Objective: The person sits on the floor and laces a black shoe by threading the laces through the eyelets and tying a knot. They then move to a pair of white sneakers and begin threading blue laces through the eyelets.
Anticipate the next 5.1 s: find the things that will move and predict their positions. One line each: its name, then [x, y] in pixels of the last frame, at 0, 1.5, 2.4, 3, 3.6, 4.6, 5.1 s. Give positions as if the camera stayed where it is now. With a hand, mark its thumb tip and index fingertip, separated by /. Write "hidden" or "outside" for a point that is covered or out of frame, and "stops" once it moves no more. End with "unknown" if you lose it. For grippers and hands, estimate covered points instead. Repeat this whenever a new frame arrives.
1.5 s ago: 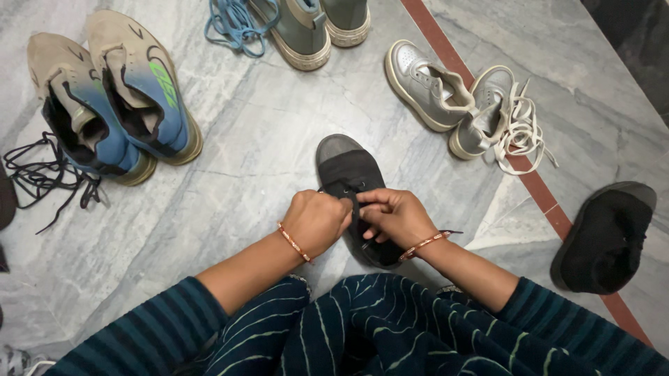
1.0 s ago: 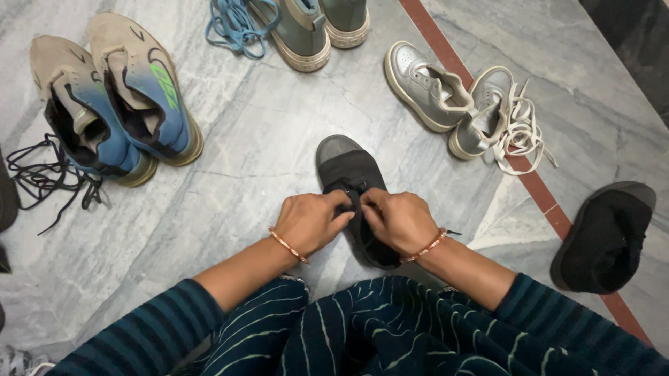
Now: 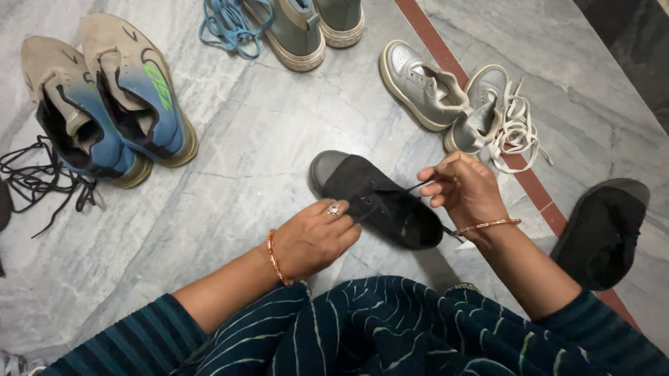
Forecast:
black canvas shoe: [376, 201] [388, 197] [386, 196] [382, 198] [380, 197] [384, 196] [385, 190]
black shoelace: [395, 195] [458, 163] [461, 161] [404, 184] [395, 185] [405, 158] [429, 117]
left hand: [343, 240]/[351, 229] [363, 219]/[369, 177] [379, 195]/[377, 190] [384, 193]/[386, 181] [384, 188]/[382, 184] [382, 193]/[385, 186] [377, 191]/[385, 186]
right hand: [447, 164]/[443, 168] [572, 87]/[567, 87] [531, 87]/[538, 82] [423, 181]/[418, 179] [396, 194]/[412, 195] [418, 135]/[417, 138] [499, 47]/[505, 40]

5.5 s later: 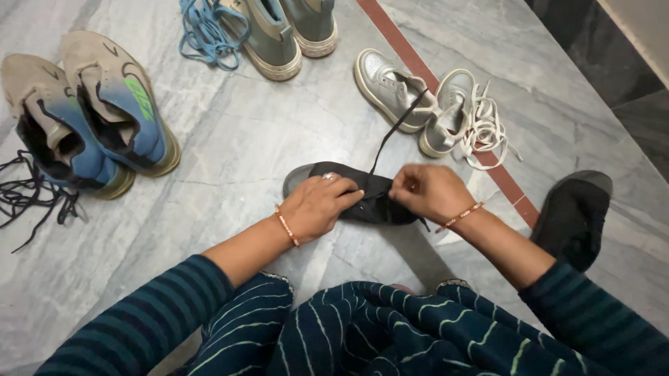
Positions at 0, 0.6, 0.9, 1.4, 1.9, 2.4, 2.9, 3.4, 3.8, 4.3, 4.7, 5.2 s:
black shoelace: [380, 153] [379, 156] [376, 167] [392, 168] [379, 172] [384, 172] [383, 172] [381, 171] [380, 171] [383, 165] [385, 171] [373, 175]
left hand: [338, 208]/[360, 195] [348, 211]/[347, 183] [343, 210]/[347, 188] [342, 207]/[341, 192] [353, 197]/[354, 189] [356, 189]/[353, 185] [357, 189]/[354, 186] [355, 190]/[352, 187] [356, 191]/[352, 188] [354, 193]/[353, 189] [351, 200]/[351, 194] [349, 201]/[356, 194]
right hand: [395, 193]/[400, 190] [385, 206]/[389, 201] [398, 194]/[410, 202] [501, 110]/[475, 94] [380, 207]/[380, 208] [370, 201]/[367, 207] [378, 202]/[378, 211] [368, 198]/[368, 206] [370, 198]/[371, 207] [412, 140]/[408, 147] [412, 152]/[416, 149] [370, 207]/[372, 203]

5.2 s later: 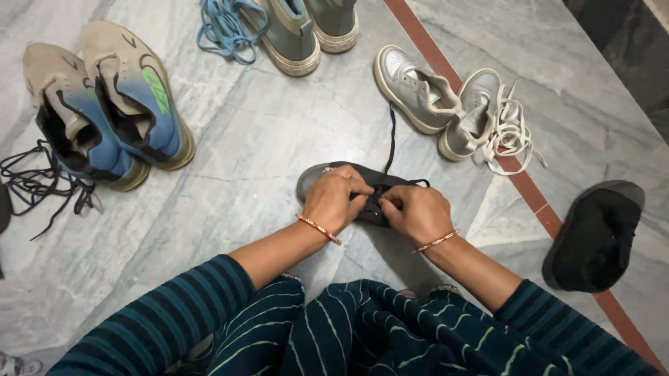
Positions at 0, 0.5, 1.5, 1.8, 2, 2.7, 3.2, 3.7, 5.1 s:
black shoelace: [387, 173] [383, 176] [350, 169] [315, 145] [326, 155] [402, 142] [373, 134] [375, 160] [368, 157]
left hand: [362, 199]/[369, 192] [366, 195]/[364, 192] [304, 100]/[306, 105] [234, 37]/[241, 47] [293, 58]/[294, 63] [387, 142]/[368, 106] [350, 159]/[345, 161] [371, 203]/[367, 191] [367, 191]/[362, 186]
right hand: [382, 206]/[384, 202] [379, 201]/[376, 199] [400, 198]/[392, 173] [406, 193]/[397, 174] [387, 177]/[387, 155] [467, 35]/[462, 40] [409, 98]/[410, 90] [385, 180]/[380, 179] [382, 184]/[373, 179]

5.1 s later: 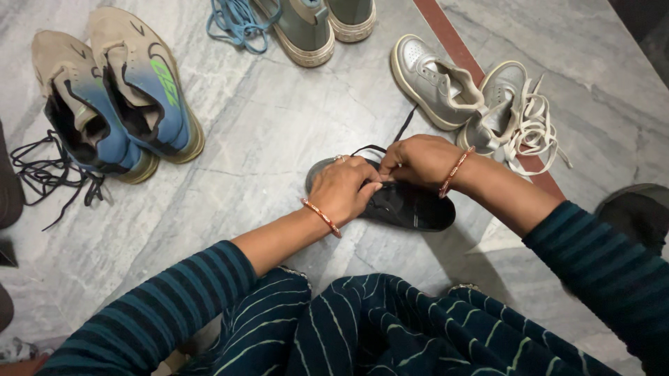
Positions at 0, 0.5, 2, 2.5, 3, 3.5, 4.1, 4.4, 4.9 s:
black canvas shoe: [383, 195] [383, 195] [370, 198] [366, 200] [373, 199] stops
black shoelace: [380, 151] [378, 150] [382, 157] [381, 156] [387, 174] [392, 169] [400, 170] [402, 170] [427, 220]
left hand: [379, 186]/[374, 181] [377, 185]/[375, 181] [369, 184]/[367, 180] [366, 177]/[363, 179] [368, 180]/[364, 179] [364, 190]/[359, 164] [368, 216]/[362, 169] [366, 217]/[361, 172] [369, 209]/[368, 171]
right hand: [394, 180]/[385, 174] [394, 177]/[386, 173] [389, 201]/[382, 186] [381, 197]/[375, 187] [403, 164]/[409, 162] [453, 124]/[457, 119] [452, 126]/[449, 115] [499, 121]/[491, 116] [489, 248]/[476, 250]

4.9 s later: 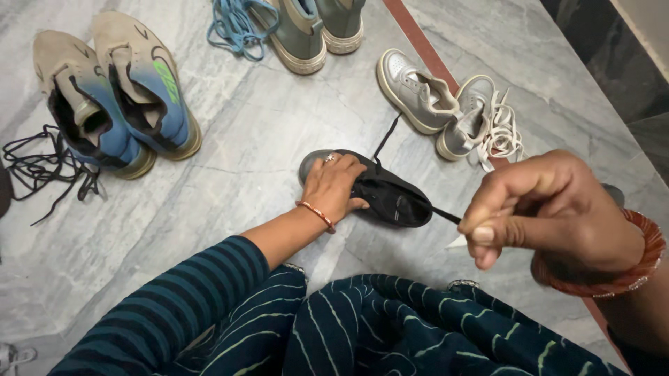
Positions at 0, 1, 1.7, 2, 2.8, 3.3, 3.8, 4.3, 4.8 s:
black canvas shoe: [371, 189] [368, 185] [365, 182] [365, 180] [370, 183] [375, 190] [381, 200] [378, 202] [366, 202]
black shoelace: [429, 208] [377, 167] [379, 171] [378, 168] [372, 177] [337, 217] [337, 190] [375, 191] [364, 194]
left hand: [365, 207]/[364, 169] [364, 196]/[364, 189] [366, 195]/[365, 188] [368, 194]/[365, 188] [360, 216]/[347, 209] [290, 230]/[280, 227] [255, 195]/[239, 197] [350, 207]/[352, 189] [317, 195]/[326, 195]
right hand: [486, 232]/[475, 234] [394, 197]/[390, 187] [381, 200]/[376, 191] [378, 196]/[378, 188] [396, 195]/[397, 176] [405, 187]/[409, 175] [400, 212]/[408, 214] [400, 208]/[395, 190] [422, 205]/[424, 207]

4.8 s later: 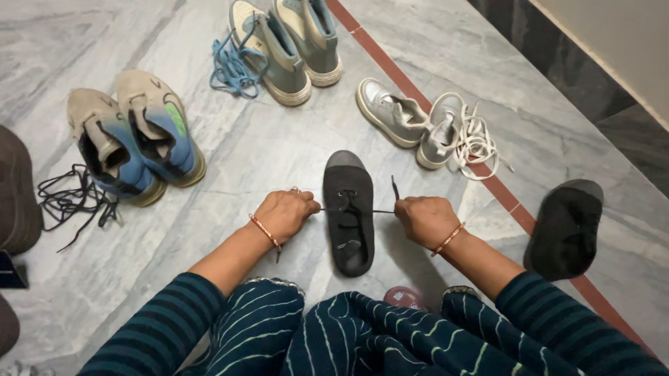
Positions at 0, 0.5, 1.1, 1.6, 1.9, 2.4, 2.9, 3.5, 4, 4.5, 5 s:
black shoelace: [349, 208] [354, 205] [347, 206] [346, 205] [345, 203] [343, 199] [344, 189] [348, 201] [334, 188] [321, 204] [325, 192]
left hand: [307, 210]/[316, 211] [344, 229]/[333, 183] [322, 221]/[340, 198] [329, 218]/[328, 208] [319, 208]/[317, 206] [312, 184]/[311, 202] [357, 199]/[350, 195] [358, 178]/[343, 206] [348, 174]/[346, 194] [333, 167]/[341, 181] [341, 191]/[346, 197]
right hand: [402, 214]/[405, 216] [372, 226]/[370, 186] [368, 219]/[356, 199] [360, 222]/[362, 205] [373, 211]/[374, 207] [375, 207]/[380, 212] [347, 185]/[349, 173] [341, 214]/[352, 208] [344, 200]/[341, 199] [330, 232]/[323, 195] [329, 204]/[329, 201]

